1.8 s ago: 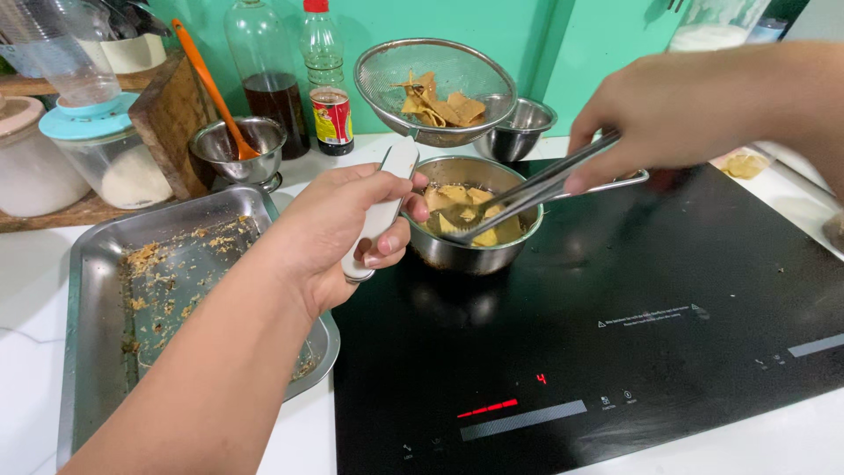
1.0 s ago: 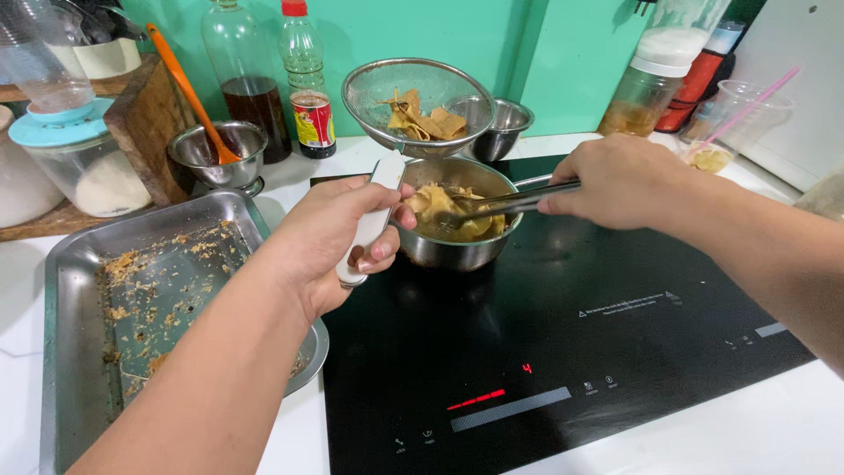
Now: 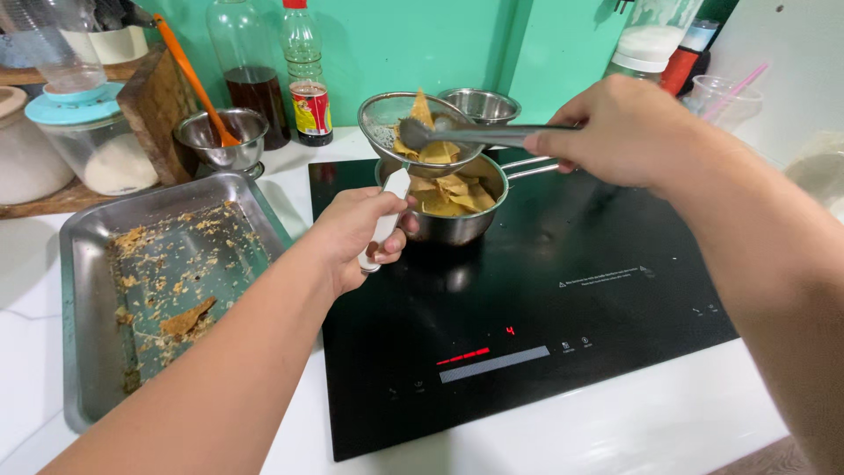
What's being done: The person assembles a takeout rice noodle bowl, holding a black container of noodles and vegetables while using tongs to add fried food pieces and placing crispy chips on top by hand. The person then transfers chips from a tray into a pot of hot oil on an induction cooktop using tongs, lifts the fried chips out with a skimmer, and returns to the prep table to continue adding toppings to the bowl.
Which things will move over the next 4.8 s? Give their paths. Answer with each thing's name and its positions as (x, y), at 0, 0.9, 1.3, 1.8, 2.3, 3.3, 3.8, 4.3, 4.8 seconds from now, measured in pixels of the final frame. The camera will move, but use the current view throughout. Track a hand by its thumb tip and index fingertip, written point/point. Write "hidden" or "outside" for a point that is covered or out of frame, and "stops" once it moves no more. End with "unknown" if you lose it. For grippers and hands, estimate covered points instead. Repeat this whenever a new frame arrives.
mesh strainer with white handle: (419, 136) (403, 136) (413, 111) (393, 115) (382, 118) (425, 139) (401, 106) stops
metal tongs: (488, 135) (555, 165) (497, 200) (481, 191) (520, 187) (541, 90) (530, 195) (516, 185) (514, 178)
pile of fried chips: (425, 140) (410, 139) (422, 113) (400, 118) (391, 121) (423, 138) (400, 106) stops
left hand: (400, 204)/(409, 204) (388, 203)/(399, 205) (392, 183)/(406, 183) (373, 186)/(388, 186) (375, 193)/(384, 194) (411, 210)/(420, 209) (386, 178)/(398, 179) stops
right hand: (536, 143)/(554, 143) (594, 174)/(622, 171) (546, 208)/(550, 193) (507, 209)/(513, 188) (556, 206)/(556, 218) (596, 116)/(594, 132) (572, 186)/(583, 205) (547, 167)/(555, 198) (544, 158)/(555, 190)

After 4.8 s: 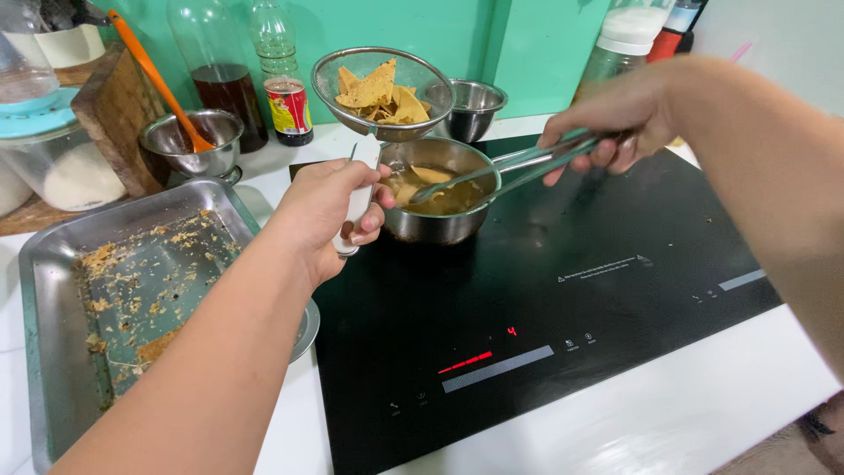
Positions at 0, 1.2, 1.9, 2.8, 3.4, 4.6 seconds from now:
mesh strainer with white handle: (382, 98) (383, 122) (403, 116) (382, 134) (379, 124) (378, 110)
metal tongs: (508, 169) (543, 91) (617, 66) (555, 128) (574, 81) (533, 144)
pile of fried chips: (380, 96) (379, 121) (402, 112) (381, 132) (380, 121) (379, 106)
left hand: (371, 175)/(383, 174) (382, 194)/(389, 196) (382, 192)/(396, 192) (378, 209)/(386, 208) (378, 200)/(386, 200) (373, 190)/(382, 188)
right hand: (538, 147)/(551, 180) (609, 107)/(607, 125) (672, 75)/(671, 93) (607, 141)/(609, 162) (610, 63)/(639, 84) (587, 126)/(583, 132)

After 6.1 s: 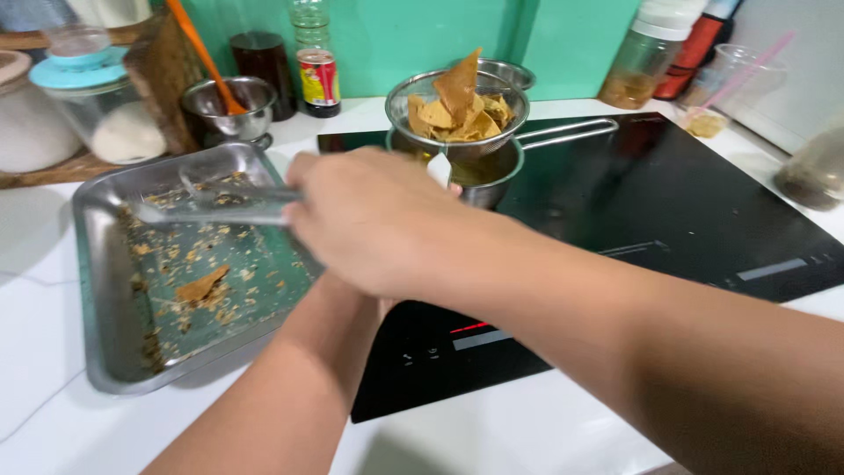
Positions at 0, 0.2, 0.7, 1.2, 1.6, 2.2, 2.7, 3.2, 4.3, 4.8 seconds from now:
mesh strainer with white handle: (456, 115) (433, 118) (448, 86) (496, 110) (484, 107) (470, 101) (470, 110) (458, 92) (477, 34) (468, 81)
metal tongs: (231, 205) (195, 243) (240, 256) stops
pile of fried chips: (458, 113) (435, 118) (449, 82) (499, 108) (483, 107) (468, 101) (467, 107) (457, 82) (470, 28) (460, 63)
left hand: (383, 185)/(390, 169) (425, 200)/(437, 196) (438, 176)/(451, 171) (480, 190)/(491, 189) (492, 187)/(500, 195) (437, 181)/(442, 231) (439, 222)/(452, 244) (452, 210)/(465, 224) (445, 198)/(454, 211) (439, 191)/(445, 206)
right hand: (310, 208)/(317, 196) (245, 246)/(246, 232) (503, 228)/(489, 201) (604, 348)/(602, 325) (527, 175)/(505, 209) (491, 154)/(470, 167) (505, 166)/(495, 178) (497, 151)/(486, 167) (512, 108)/(499, 124) (502, 133)/(492, 147)

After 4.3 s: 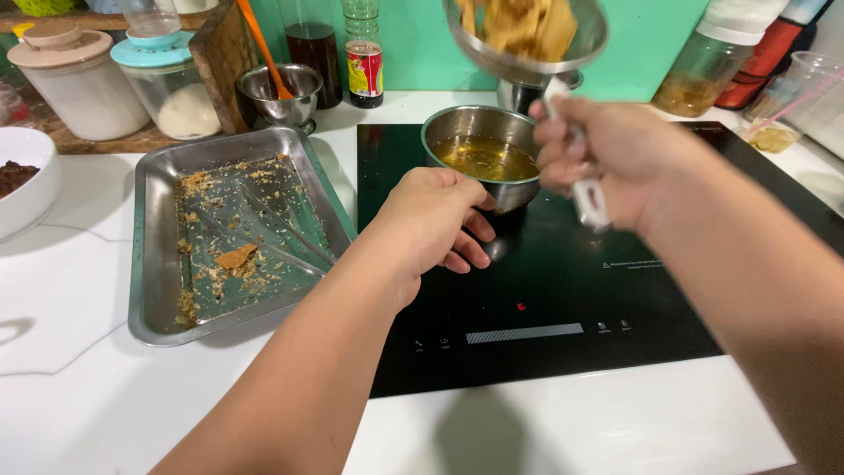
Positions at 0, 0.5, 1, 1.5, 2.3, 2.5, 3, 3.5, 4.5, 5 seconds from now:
mesh strainer with white handle: (527, 33) (515, 80) (509, 94) (529, 22) (504, 53) (492, 116) (534, 72) (540, 60) (528, 96) (519, 92)
metal tongs: (274, 240) (274, 240) (274, 240) (274, 240) (295, 238) (336, 230) (382, 199) (400, 176) (402, 183) (401, 183)
steel tray with crumbs: (240, 231) (240, 231) (240, 231) (240, 231) (237, 222) (253, 204) (302, 187) (322, 164) stops
pile of fried chips: (521, 26) (507, 61) (496, 78) (520, 15) (495, 45) (484, 104) (530, 65) (535, 52) (521, 90) (512, 86)
left hand: (479, 197)/(488, 211) (474, 190)/(479, 206) (468, 185)/(471, 199) (370, 130)/(384, 141) (154, 241)/(165, 241) (152, 227)/(165, 223) (202, 202)/(212, 204) (228, 176)/(237, 178) stops
right hand: (558, 111)/(543, 126) (545, 136)/(533, 150) (537, 148)/(525, 161) (556, 103)/(542, 119) (528, 133)/(515, 149) (525, 156)/(513, 172) (558, 150)/(549, 162) (572, 145)/(560, 160) (571, 142)/(559, 161) (563, 140)/(551, 160)

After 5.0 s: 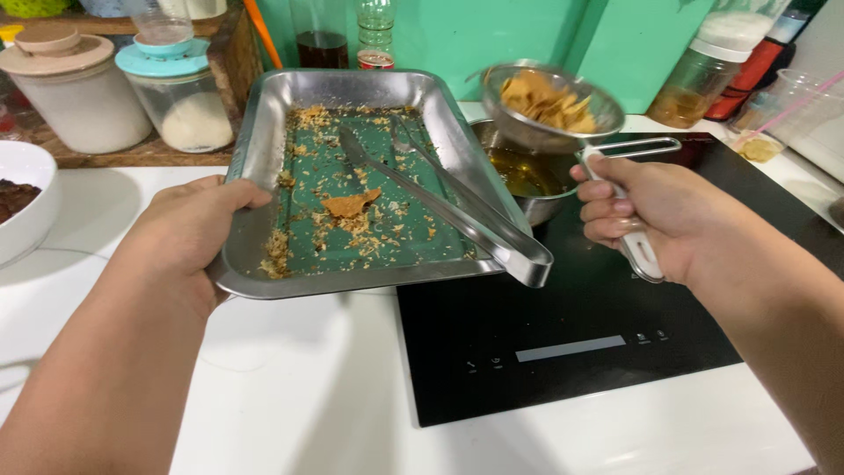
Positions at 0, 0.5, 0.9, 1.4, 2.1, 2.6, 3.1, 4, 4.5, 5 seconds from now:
mesh strainer with white handle: (553, 108) (555, 101) (480, 50) (589, 223) hidden hidden hidden hidden hidden hidden
metal tongs: (446, 201) (459, 215) (478, 228) (611, 404) hidden hidden hidden hidden hidden hidden
steel tray with crumbs: (367, 185) (376, 192) (375, 196) (472, 351) hidden hidden hidden hidden hidden hidden
pile of fried chips: (546, 102) (541, 93) (472, 34) (631, 243) hidden hidden hidden hidden hidden hidden
left hand: (259, 194)/(264, 193) (272, 194)/(278, 194) (281, 195)/(287, 194) (322, 330)/(333, 322) outside unknown
right hand: (597, 156)/(585, 175) (596, 152)/(583, 169) (576, 99)/(553, 130) (812, 340)/(755, 387) unknown

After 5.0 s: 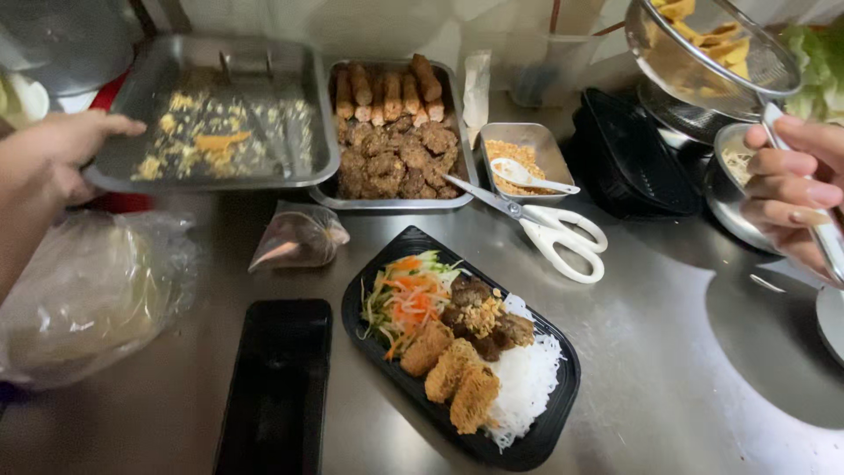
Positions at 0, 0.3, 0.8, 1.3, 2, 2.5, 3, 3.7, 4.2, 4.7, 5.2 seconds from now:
mesh strainer with white handle: (712, 50) (740, 51) (742, 71) (738, 31) (737, 22) (714, 44) (691, 69) (663, 67) stops
metal tongs: (257, 116) (272, 132) (253, 120) stops
steel tray with crumbs: (218, 119) (221, 134) (205, 135) stops
pile of fried chips: (705, 42) (728, 43) (736, 66) (740, 28) (741, 25) (701, 53) (680, 62) (660, 63) stops
left hand: (182, 102)/(181, 119) (181, 122)/(156, 141) (239, 25)/outside (354, 157)/(352, 151) (491, 173)/(489, 172) (496, 184)/(498, 186) (499, 175)/(500, 176) (471, 186)/(474, 192) (399, 212)/(408, 211) (234, 283)/(252, 297) (310, 262)/(311, 290)
right hand: (783, 117)/(762, 136) (817, 129)/(790, 147) (796, 116)/(777, 135) (724, 23)/(708, 45) (721, 46)/(707, 68) (693, 67)/(691, 93) (681, 70)/(668, 89) (678, 78)/(682, 89) (522, 185)/(519, 170) (424, 218)/(421, 212) (514, 282)/(511, 295)

